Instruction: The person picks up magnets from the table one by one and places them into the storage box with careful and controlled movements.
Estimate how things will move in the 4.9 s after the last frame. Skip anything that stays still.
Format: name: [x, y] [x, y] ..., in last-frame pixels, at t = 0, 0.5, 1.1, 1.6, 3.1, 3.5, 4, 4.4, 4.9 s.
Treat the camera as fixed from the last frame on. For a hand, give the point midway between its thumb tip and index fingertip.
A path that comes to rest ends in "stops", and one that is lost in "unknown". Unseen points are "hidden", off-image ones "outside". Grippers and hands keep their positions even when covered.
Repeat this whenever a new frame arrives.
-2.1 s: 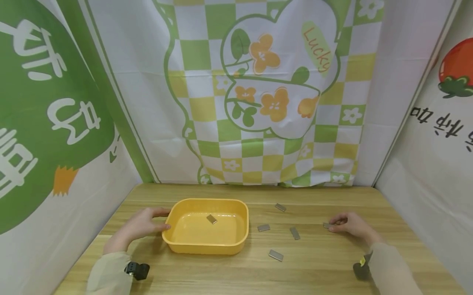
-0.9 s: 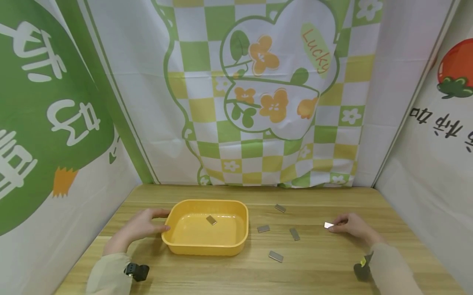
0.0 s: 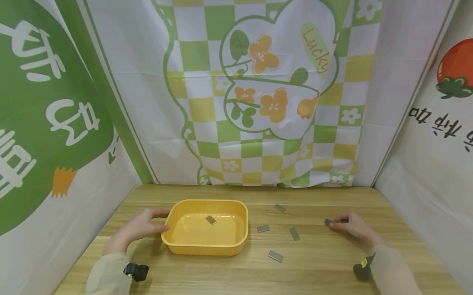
small rectangular silver magnet: [328, 222] [328, 223] [327, 220] [325, 217] [304, 210] [297, 208] [290, 207] [285, 208] [276, 206]
right hand: [322, 222] [323, 220] [322, 217] [321, 213] [299, 206] [293, 205] [286, 204] [281, 205] [273, 203]

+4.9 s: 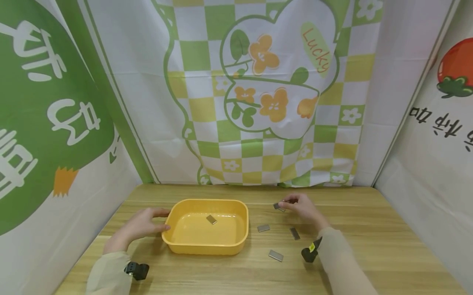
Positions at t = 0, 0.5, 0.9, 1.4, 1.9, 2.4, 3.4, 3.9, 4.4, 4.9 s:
small rectangular silver magnet: [276, 206] [269, 204] [265, 203] [260, 202] [250, 201] [242, 201] [225, 203] [220, 205] [217, 207] [216, 209]
right hand: [273, 203] [266, 201] [261, 199] [256, 198] [248, 198] [239, 198] [222, 199] [217, 201] [214, 201] [213, 204]

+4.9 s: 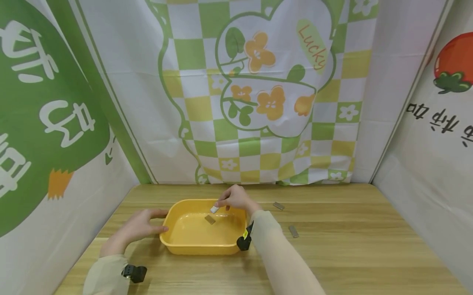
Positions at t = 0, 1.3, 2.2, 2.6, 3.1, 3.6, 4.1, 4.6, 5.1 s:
small rectangular silver magnet: [214, 209] [227, 228] stops
right hand: [211, 204] [213, 204] [220, 200] [227, 201] [235, 199] [244, 202] [252, 205] [259, 208] [268, 211]

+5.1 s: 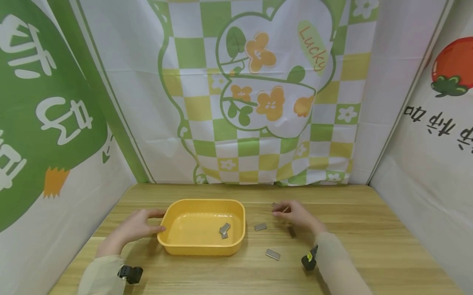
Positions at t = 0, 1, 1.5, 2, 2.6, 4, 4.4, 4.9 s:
right hand: [266, 212] [278, 218] [283, 221] [283, 225] [283, 227] [285, 229] stops

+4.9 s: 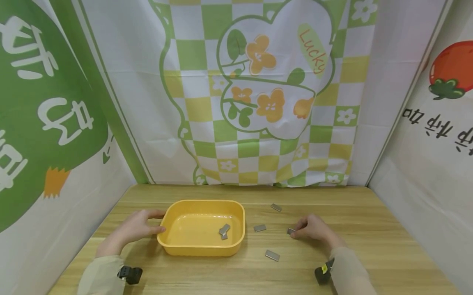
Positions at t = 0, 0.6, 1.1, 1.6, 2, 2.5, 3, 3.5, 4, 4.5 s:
small rectangular silver magnet: [290, 233] [291, 233] [292, 231] [292, 227] [290, 223] [286, 219] [281, 213] [277, 209] [272, 208] [266, 206]
right hand: [285, 232] [286, 232] [286, 230] [285, 227] [285, 223] [281, 218] [276, 214] [271, 210] [267, 209] [261, 207]

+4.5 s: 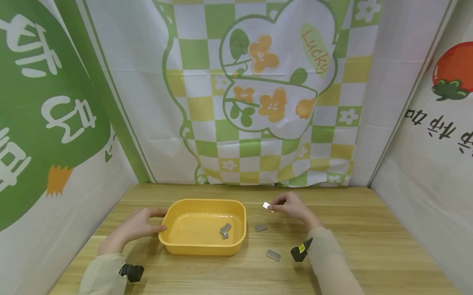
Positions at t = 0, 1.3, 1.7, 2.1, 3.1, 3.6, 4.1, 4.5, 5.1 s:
small rectangular silver magnet: [268, 206] [252, 205] [248, 205] [245, 205] [233, 203] [226, 205] [220, 207] [215, 209] [212, 211]
right hand: [262, 207] [247, 205] [243, 205] [240, 204] [228, 202] [222, 204] [216, 205] [211, 206] [208, 209]

